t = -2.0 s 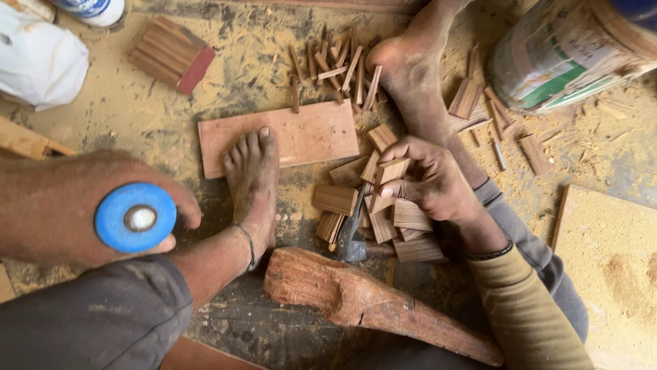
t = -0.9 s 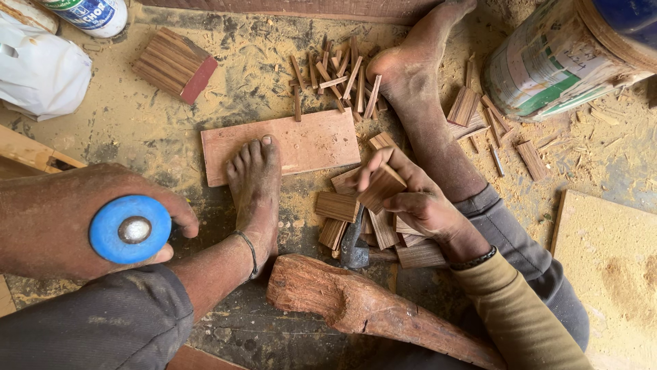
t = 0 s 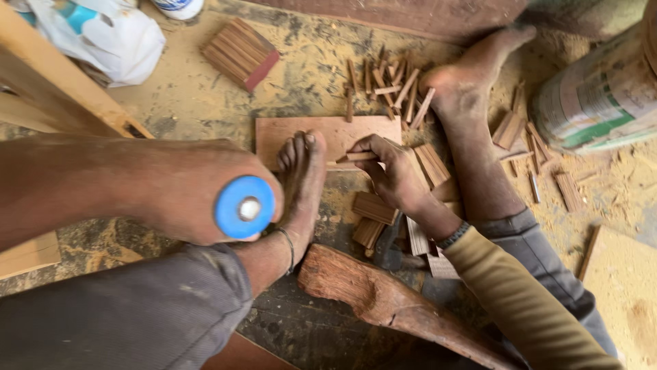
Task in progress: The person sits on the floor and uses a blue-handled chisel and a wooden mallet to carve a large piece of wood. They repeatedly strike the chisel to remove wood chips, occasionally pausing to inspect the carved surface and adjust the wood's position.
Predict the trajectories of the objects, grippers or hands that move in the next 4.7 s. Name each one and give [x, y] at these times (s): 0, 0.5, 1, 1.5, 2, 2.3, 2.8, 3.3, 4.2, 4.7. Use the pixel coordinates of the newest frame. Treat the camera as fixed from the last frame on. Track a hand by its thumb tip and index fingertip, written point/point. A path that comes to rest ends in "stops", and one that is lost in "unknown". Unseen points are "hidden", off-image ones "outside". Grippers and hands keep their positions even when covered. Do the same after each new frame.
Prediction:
blue-handled chisel: [245, 208] [254, 216] [320, 125] [332, 30] [357, 52] [368, 49] [373, 52] [370, 54] [362, 50] [370, 52]
wooden mallet: [392, 302] [392, 302] [392, 302] [392, 306] [505, 255] [529, 257] [525, 250] [599, 306] [628, 219] [614, 304]
small striped wood block split into strips: [359, 157] [333, 147] [327, 150] [319, 155] [319, 155] [319, 155] [319, 155] [319, 155] hidden hidden
left hand: [285, 142]/[316, 140] [313, 159]/[314, 152] [320, 169]/[323, 154] [405, 58]/[359, 78] [419, 69]/[372, 100] [419, 67]/[384, 81] [417, 67]/[387, 81] [409, 75]/[383, 80] [398, 68]/[373, 89] [405, 70]/[380, 88]
right hand: [356, 165]/[351, 155] [330, 153]/[330, 141] [368, 174]/[371, 138] [442, 237]/[460, 183] [486, 309]/[491, 260] [506, 310]/[506, 262] [499, 304]/[503, 260] [496, 300]/[527, 255] [534, 276]/[560, 212] [496, 274]/[528, 193]

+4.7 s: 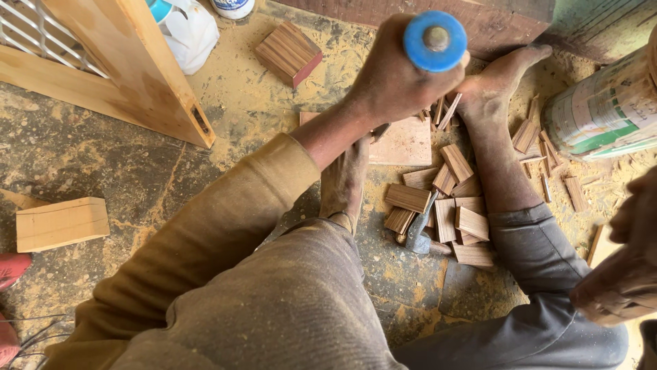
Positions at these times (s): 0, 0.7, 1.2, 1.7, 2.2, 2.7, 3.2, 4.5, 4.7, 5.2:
blue-handled chisel: [434, 43] [424, 37] [436, 49] [413, 40] [422, 55] [397, 60] [421, 88] [414, 66] [410, 58] [422, 45]
wooden mallet: [626, 252] [633, 164] [645, 222] [588, 152] [587, 162] [518, 183] [507, 187] [500, 189] stops
left hand: [464, 60]/[439, 75] [454, 54]/[431, 71] [462, 66]/[437, 79] [446, 52]/[423, 68] [464, 69]/[440, 82] [440, 74]/[423, 66] [461, 103]/[434, 113] [457, 81]/[430, 84] [454, 71]/[425, 76] [456, 62]/[431, 70]
right hand: [542, 221]/[561, 162] [566, 226]/[560, 181] [514, 207]/[525, 132] [548, 227]/[590, 149] [528, 238]/[571, 174] [478, 230]/[509, 183] [470, 230]/[498, 189] [466, 232]/[493, 191] stops

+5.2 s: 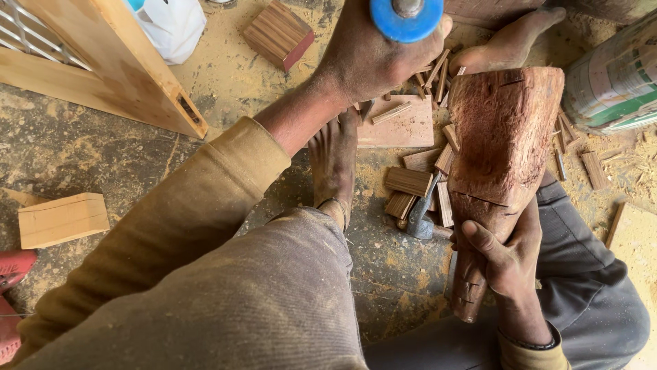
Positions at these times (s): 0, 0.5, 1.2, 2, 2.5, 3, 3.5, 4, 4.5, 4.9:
blue-handled chisel: [406, 16] [408, 8] outside [387, 5] [383, 8] outside outside outside outside outside
wooden mallet: [498, 177] [548, 166] [613, 74] [652, 117] [655, 115] [642, 118] [643, 120] [633, 49] [466, 188] [392, 268]
left hand: [444, 33]/[417, 44] [449, 24]/[416, 39] [425, 18]/[401, 32] [429, 19]/[397, 41] [424, 22]/[393, 44] [427, 9]/[399, 29] [428, 6]/[404, 27] [425, 26]/[418, 19] outside [391, 93]/[363, 95]
right hand: [469, 223]/[497, 179] [515, 233]/[529, 196] [568, 151]/[534, 114] [630, 207]/[606, 144] [630, 203]/[647, 96] [612, 203]/[621, 116] [629, 209]/[598, 163] [494, 154]/[509, 58] [523, 154]/[549, 103] [515, 33]/[523, 30]

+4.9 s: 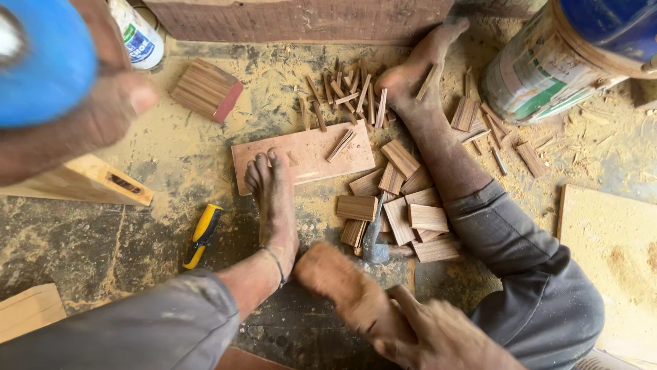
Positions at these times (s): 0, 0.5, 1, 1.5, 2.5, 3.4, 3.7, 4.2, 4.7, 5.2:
blue-handled chisel: [31, 57] [234, 228] [217, 194] [255, 164] [254, 175] [213, 176] [247, 166] [277, 197] [292, 189] [295, 197]
wooden mallet: [359, 298] [377, 305] stops
small striped wood block split into strips: hidden [297, 161] [302, 156] [307, 157] [296, 170] [329, 159] [337, 157] [322, 218] [325, 214] [331, 225]
thin wood strip: [341, 145] [341, 145] [341, 145] hidden hidden hidden [346, 155] [328, 222] [334, 215] [342, 223]
left hand: [284, 161]/[260, 165] [244, 223]/[234, 212] [222, 220]/[223, 209] [279, 199]/[270, 182] [275, 206]/[282, 185] [267, 197]/[260, 180] [269, 197]/[261, 174] [301, 230]/[294, 191] [305, 229]/[295, 200] [305, 227]/[294, 208]
right hand: [435, 45]/[444, 40] [299, 150]/[291, 157] [301, 168]/[300, 142] [293, 182]/[291, 163] [287, 190]/[271, 168] [355, 156]/[340, 157] [334, 153]/[334, 157] [322, 219]/[313, 209] [312, 218]/[311, 199] [325, 226]/[323, 207]

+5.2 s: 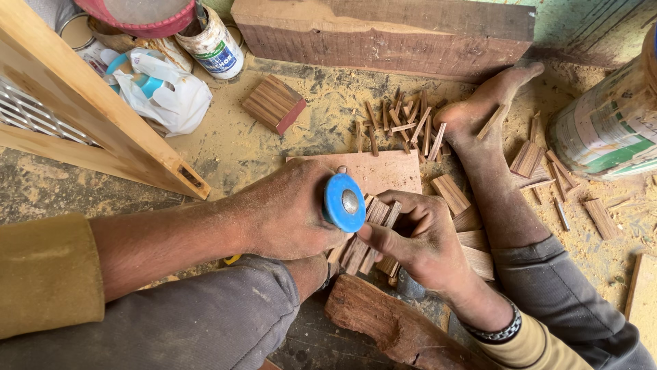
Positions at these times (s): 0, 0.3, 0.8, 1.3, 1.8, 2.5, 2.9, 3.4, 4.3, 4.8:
blue-handled chisel: [345, 202] [327, 190] [327, 191] [323, 187] [252, 190] [213, 179] [224, 206] [249, 267] [240, 258] [245, 239]
small striped wood block split into strips: [370, 236] [388, 235] [344, 232] hidden hidden hidden hidden hidden hidden hidden
thin wood strip: [382, 236] [397, 235] [349, 237] hidden hidden hidden hidden hidden hidden hidden
small striped wood block: [478, 263] [478, 263] [478, 263] [478, 263] [478, 263] [478, 263] [478, 263] [478, 263] [453, 231] [407, 212]
left hand: [350, 232]/[342, 213] [341, 225]/[333, 220] [349, 212]/[339, 202] [345, 211]/[348, 198] [299, 220]/[302, 197] [343, 176]/[326, 177] [350, 178]/[334, 177] [268, 290]/[285, 255] [258, 285]/[275, 259] [293, 266]/[303, 243]
right hand: [366, 235]/[367, 217] [384, 233]/[372, 217] [346, 239]/[342, 195] [415, 120]/[439, 98] [472, 132]/[479, 114] [558, 185]/[553, 174] [540, 195]/[541, 164] [572, 209]/[556, 193] [439, 235]/[436, 222] [411, 218]/[409, 205]

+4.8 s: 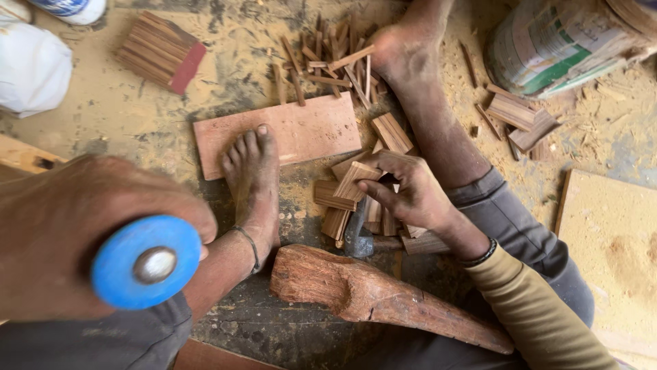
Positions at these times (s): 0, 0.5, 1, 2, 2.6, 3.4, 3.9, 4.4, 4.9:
blue-handled chisel: [147, 262] [182, 257] [174, 257] [181, 26] [291, 9] [292, 15] [303, 24] [285, 77] [296, 97]
wooden mallet: [375, 294] [375, 294] [375, 294] [373, 280] [481, 167] [480, 183] [475, 184] [467, 184] [456, 185]
small striped wood block: [357, 182] [297, 143] [274, 144] [276, 155] stops
left hand: [222, 280]/[231, 249] [273, 249]/[278, 226] [233, 271]/[235, 256] [247, 67]/[244, 62] [318, 51]/[327, 61] [319, 53]/[319, 61] [340, 53]/[331, 62] outside/[303, 10] [334, 109]/[332, 109]
right hand: [362, 187]/[359, 172] [298, 149]/[291, 139] [281, 152]/[282, 141] [363, 176]/[367, 147] [461, 222]/[451, 194] [457, 237]/[476, 184] [451, 237]/[475, 180] [445, 236]/[469, 185] [440, 238]/[464, 186]

